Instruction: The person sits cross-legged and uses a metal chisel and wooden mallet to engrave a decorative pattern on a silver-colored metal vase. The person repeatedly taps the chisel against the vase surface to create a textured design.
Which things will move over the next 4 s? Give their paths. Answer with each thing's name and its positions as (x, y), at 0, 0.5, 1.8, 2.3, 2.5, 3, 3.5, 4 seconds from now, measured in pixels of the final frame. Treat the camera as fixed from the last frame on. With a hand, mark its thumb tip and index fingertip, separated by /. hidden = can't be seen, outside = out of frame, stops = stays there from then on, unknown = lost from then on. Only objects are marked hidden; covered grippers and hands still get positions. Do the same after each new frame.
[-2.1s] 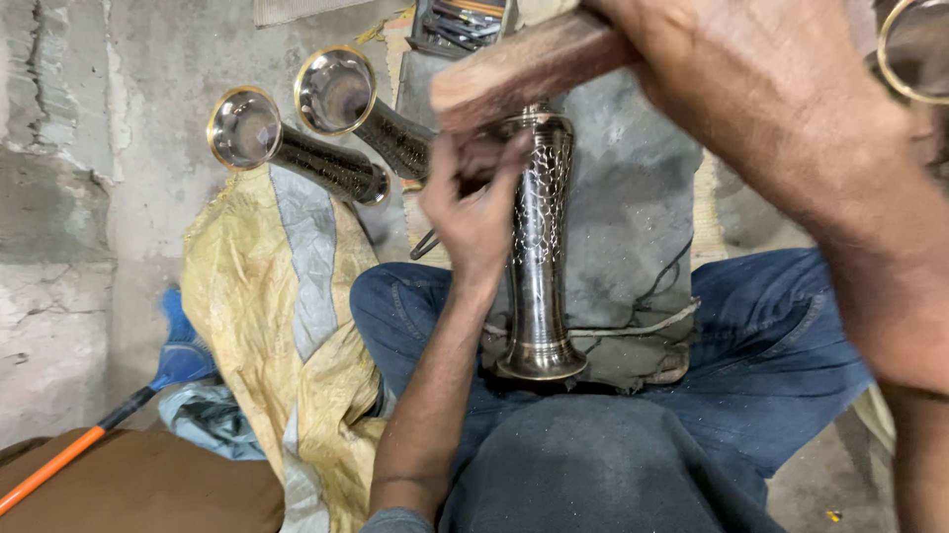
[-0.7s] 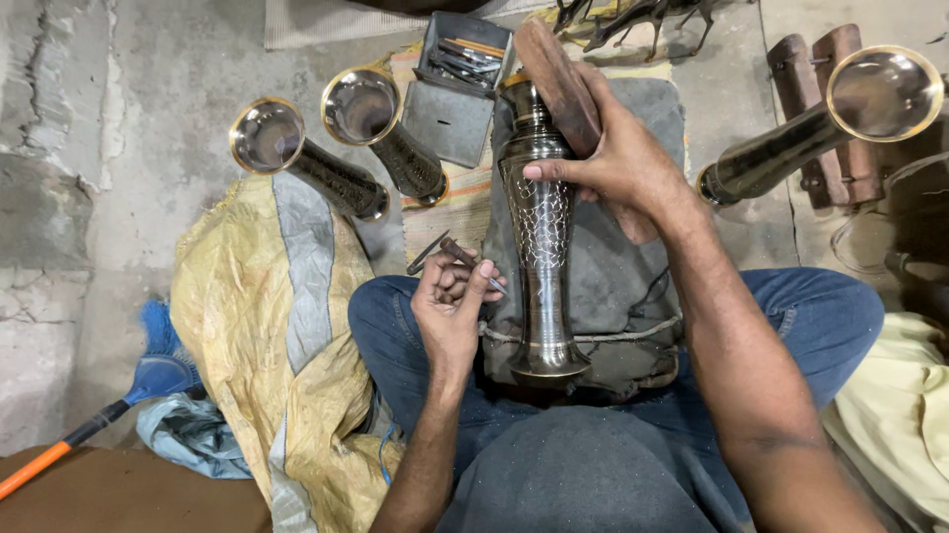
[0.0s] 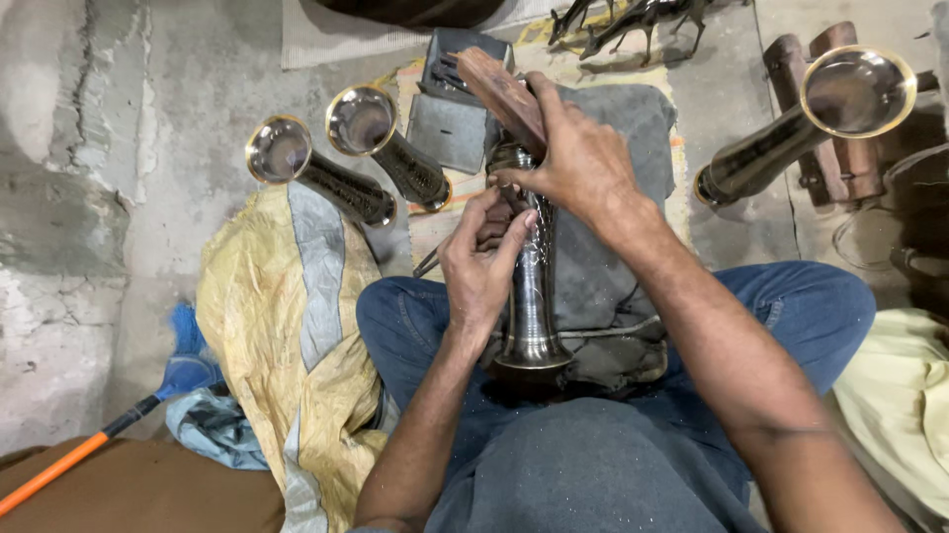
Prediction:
wooden mallet block: (531, 121) (615, 151) (676, 243) (628, 166) (593, 138) (551, 154) (532, 128) (559, 135)
metal chisel: (512, 204) (503, 218) (583, 224) (510, 208) (506, 211) (504, 227) (426, 272) (460, 233)
left hand: (528, 219)/(503, 186) (525, 218)/(502, 198) (575, 248)/(590, 213) (521, 219)/(509, 190) (520, 224)/(506, 198) (519, 235)/(499, 233) (439, 269)/(426, 268) (465, 227)/(459, 213)
right hand: (503, 183)/(541, 72) (610, 168)/(598, 125) (670, 261)/(692, 249) (633, 182)/(646, 157) (599, 155)/(605, 121) (575, 150)/(562, 126) (511, 194)/(539, 75) (529, 183)/(561, 81)

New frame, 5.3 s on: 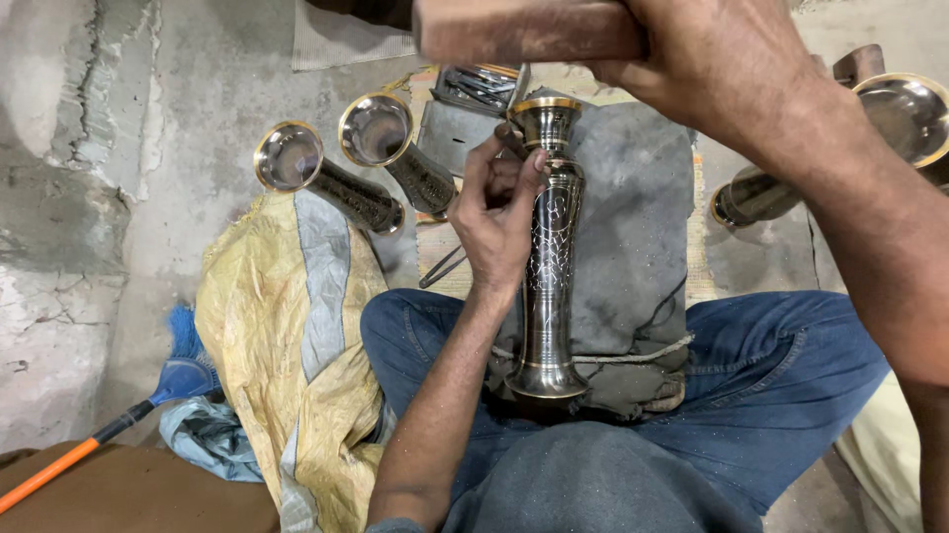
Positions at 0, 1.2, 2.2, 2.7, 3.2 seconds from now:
wooden mallet block: hidden (723, 172) (680, 110) (571, 70) hidden
metal chisel: (526, 152) (603, 161) (523, 141) (523, 157) (537, 154)
left hand: (535, 162)/(509, 140) (599, 187)/(618, 142) (537, 154)/(524, 119) (534, 162)/(514, 146) (551, 167)/(526, 145)

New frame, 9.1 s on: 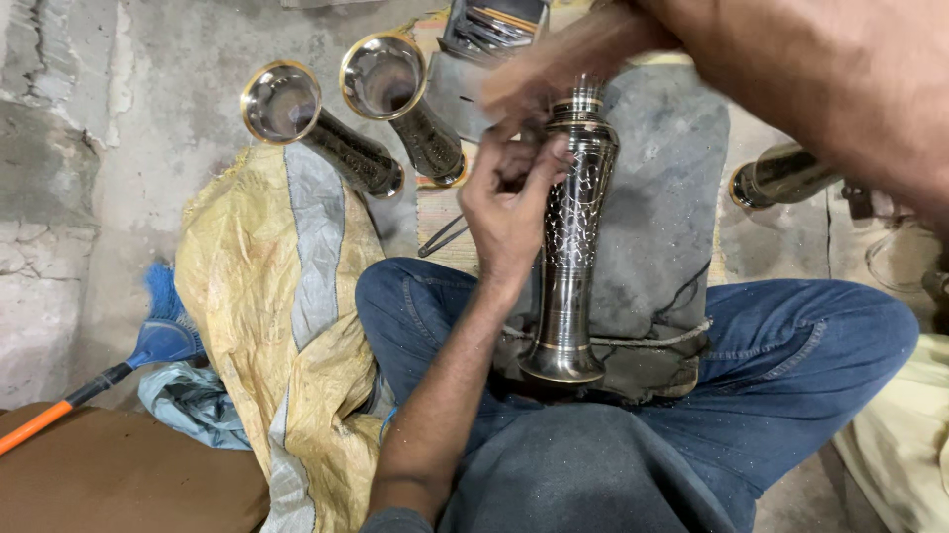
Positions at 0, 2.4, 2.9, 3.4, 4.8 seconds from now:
wooden mallet block: hidden hidden hidden (580, 69) (749, 201)
metal chisel: (546, 145) (540, 138) (526, 164) (534, 164) (630, 184)
left hand: (556, 144)/(533, 119) (549, 144)/(534, 108) (540, 162)/(519, 160) (550, 166)/(523, 157) (616, 206)/(647, 169)

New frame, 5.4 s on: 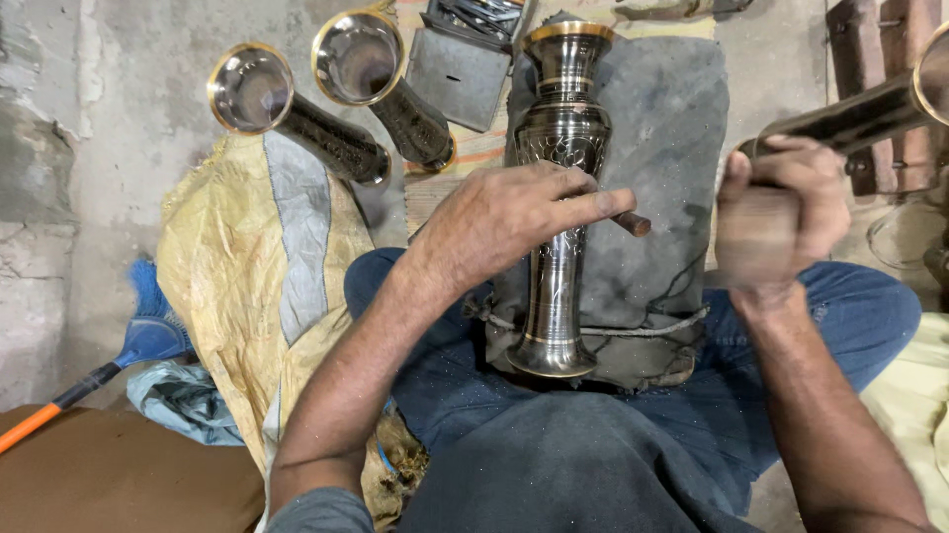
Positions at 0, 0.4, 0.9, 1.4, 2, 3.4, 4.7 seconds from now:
wooden mallet block: (759, 222) (695, 117) (582, 37) (657, 44) (749, 102) (647, 380) (745, 215)
metal chisel: (611, 213) (528, 143) (517, 158) (542, 148) (615, 132) (491, 97) (619, 199)
left hand: (565, 209)/(626, 192) (537, 150)/(520, 124) (534, 158)/(508, 163) (563, 151)/(536, 116) (607, 166)/(613, 116) (514, 113)/(509, 71) (603, 213)/(640, 191)
right hand: (738, 155)/(759, 166) (696, 136)/(707, 104) (636, 20)/outside (696, 46)/(698, 18) (728, 121)/(756, 94) (636, 350)/(620, 315) (736, 167)/(785, 164)

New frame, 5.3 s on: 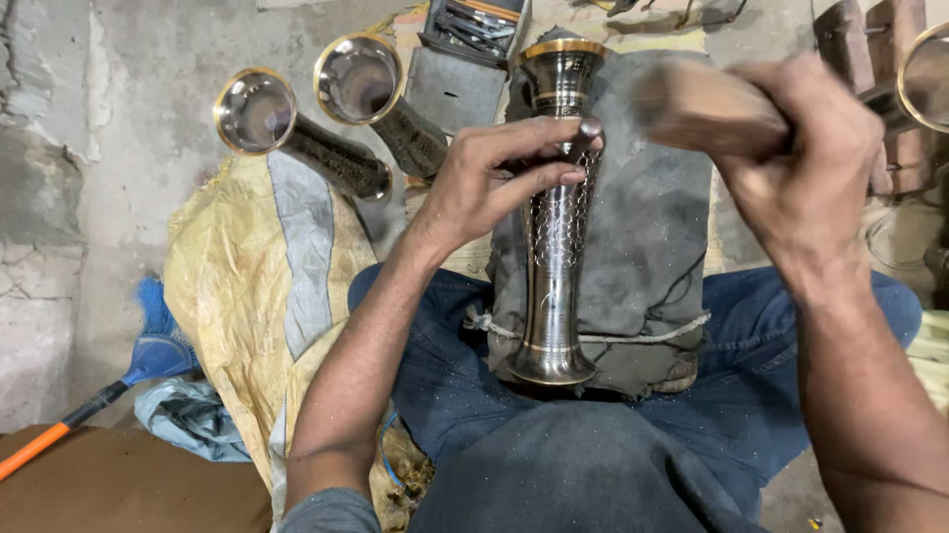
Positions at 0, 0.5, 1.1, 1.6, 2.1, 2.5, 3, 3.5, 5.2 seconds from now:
wooden mallet block: (741, 118) (727, 97) (594, 54) (700, 47) (775, 60) (752, 131) (721, 197) (753, 174) hidden
metal chisel: (578, 148) (565, 135) (525, 162) (561, 131) (567, 142) (599, 151) (609, 193) (615, 157) (526, 166)
left hand: (566, 180)/(577, 135) (567, 168)/(560, 122) (536, 164)/(511, 150) (574, 169)/(560, 126) (570, 174)/(561, 121) (593, 187)/(601, 136) (597, 218)/(622, 181) (601, 188)/(620, 138) (545, 169)/(517, 159)
right hand: (731, 119)/(757, 99) (717, 121)/(744, 79) (628, 51)/(652, 19) (704, 64)/(710, 29) (732, 94)/(767, 53) (716, 150)/(756, 143) (721, 185)/(754, 185) (726, 187)/(760, 167) unknown

